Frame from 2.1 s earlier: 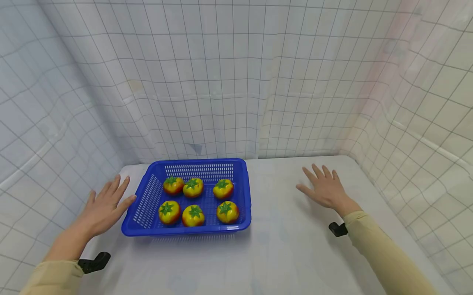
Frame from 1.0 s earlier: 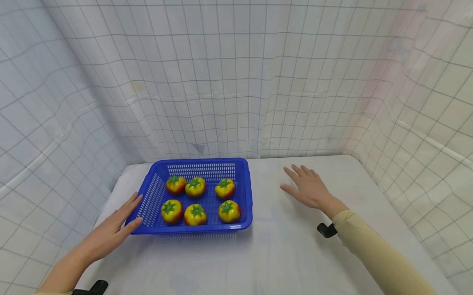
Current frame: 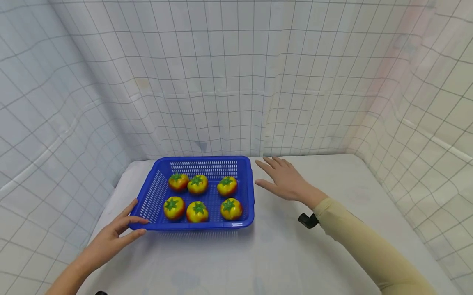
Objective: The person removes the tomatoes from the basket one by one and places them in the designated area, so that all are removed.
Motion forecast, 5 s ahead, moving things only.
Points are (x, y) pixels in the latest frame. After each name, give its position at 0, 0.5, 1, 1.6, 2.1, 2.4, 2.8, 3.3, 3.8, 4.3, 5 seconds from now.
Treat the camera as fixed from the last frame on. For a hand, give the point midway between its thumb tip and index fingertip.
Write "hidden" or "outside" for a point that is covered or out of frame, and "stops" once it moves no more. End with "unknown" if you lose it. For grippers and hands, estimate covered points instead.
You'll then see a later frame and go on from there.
yellow-red tomato with green top: (197, 212) (197, 212) (197, 212) (197, 212) (197, 212) (197, 212) (197, 213) (198, 214) (199, 214) (201, 213) (217, 179)
right hand: (249, 171) (219, 175) (200, 188) (189, 201) (187, 208) (187, 211) (188, 212) (191, 213) (193, 214) (194, 214) (208, 179)

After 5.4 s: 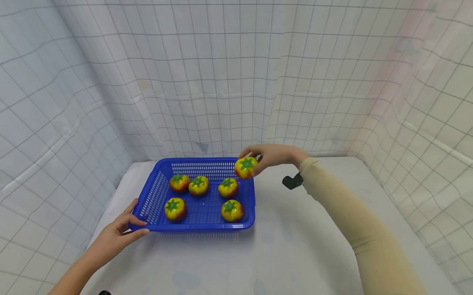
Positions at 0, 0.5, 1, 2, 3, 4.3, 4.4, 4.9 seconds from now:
yellow-red tomato with green top: (246, 168) (271, 165) (288, 171) (290, 182) stops
right hand: (238, 167) (263, 165) (280, 171) (282, 181) (280, 181) (281, 181) (281, 181) (285, 179)

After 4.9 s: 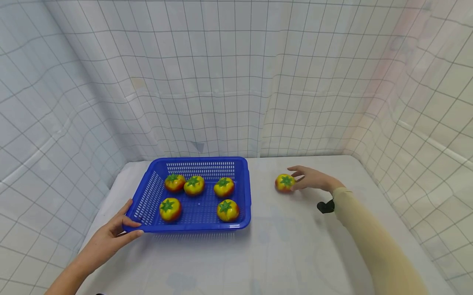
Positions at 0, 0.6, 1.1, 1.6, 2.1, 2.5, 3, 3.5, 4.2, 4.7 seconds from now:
right hand: (282, 178) (281, 168) (266, 161) (236, 164) (203, 177) (186, 182) (169, 191) (161, 201) (163, 206) (160, 210)

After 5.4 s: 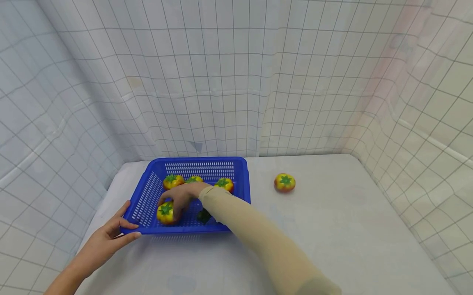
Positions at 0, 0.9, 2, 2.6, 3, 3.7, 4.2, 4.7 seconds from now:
yellow-red tomato with green top: (167, 214) (193, 184) (259, 160) (289, 161) (303, 166) (311, 178) (311, 181) (310, 182)
right hand: (159, 213) (184, 184) (251, 160) (281, 162) (295, 166) (303, 176) (303, 180) (302, 180)

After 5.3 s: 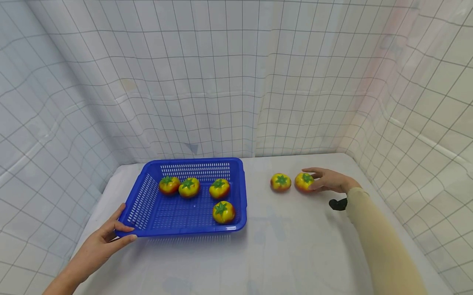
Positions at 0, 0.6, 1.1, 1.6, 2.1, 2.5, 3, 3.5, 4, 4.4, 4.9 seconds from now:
right hand: (298, 180) (303, 176) (304, 164) (289, 157) (264, 158) (236, 164) (210, 166) (189, 176) (182, 178) (181, 179) (182, 183)

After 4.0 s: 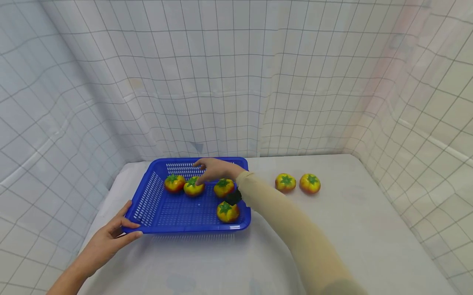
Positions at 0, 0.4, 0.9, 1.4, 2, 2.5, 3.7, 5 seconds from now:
yellow-red tomato with green top: (194, 187) (194, 187) (194, 187) (193, 187) (191, 188) (192, 188) (210, 175) (269, 170)
right hand: (187, 176) (186, 178) (187, 181) (186, 184) (186, 186) (185, 185) (202, 174) (261, 168)

